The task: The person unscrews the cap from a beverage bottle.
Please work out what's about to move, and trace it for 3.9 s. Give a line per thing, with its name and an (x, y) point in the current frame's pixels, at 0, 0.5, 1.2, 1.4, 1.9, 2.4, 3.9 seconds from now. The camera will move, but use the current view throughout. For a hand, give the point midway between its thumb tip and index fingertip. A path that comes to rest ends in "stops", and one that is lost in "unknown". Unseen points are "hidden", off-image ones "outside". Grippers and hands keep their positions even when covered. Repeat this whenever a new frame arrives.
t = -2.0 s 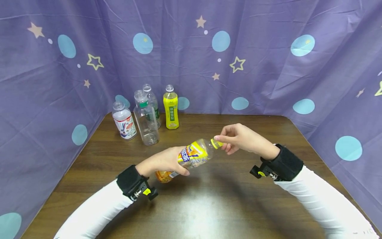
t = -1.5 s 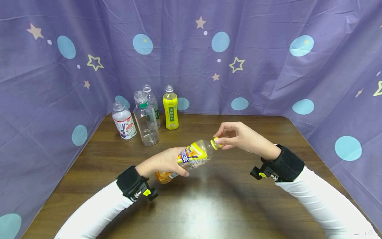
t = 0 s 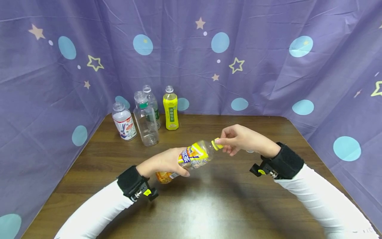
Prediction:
clear bottle with yellow-orange label: (186, 161) (186, 160) (185, 161) (184, 160) (185, 161) (184, 161) (172, 123)
yellow bottle cap: (219, 144) (219, 143) (218, 143) (230, 131) (299, 135) (283, 147) (284, 148)
left hand: (193, 168) (194, 168) (193, 168) (193, 167) (193, 168) (194, 168) (174, 120)
right hand: (223, 145) (220, 140) (223, 144) (236, 131) (303, 132) (289, 149) (231, 170)

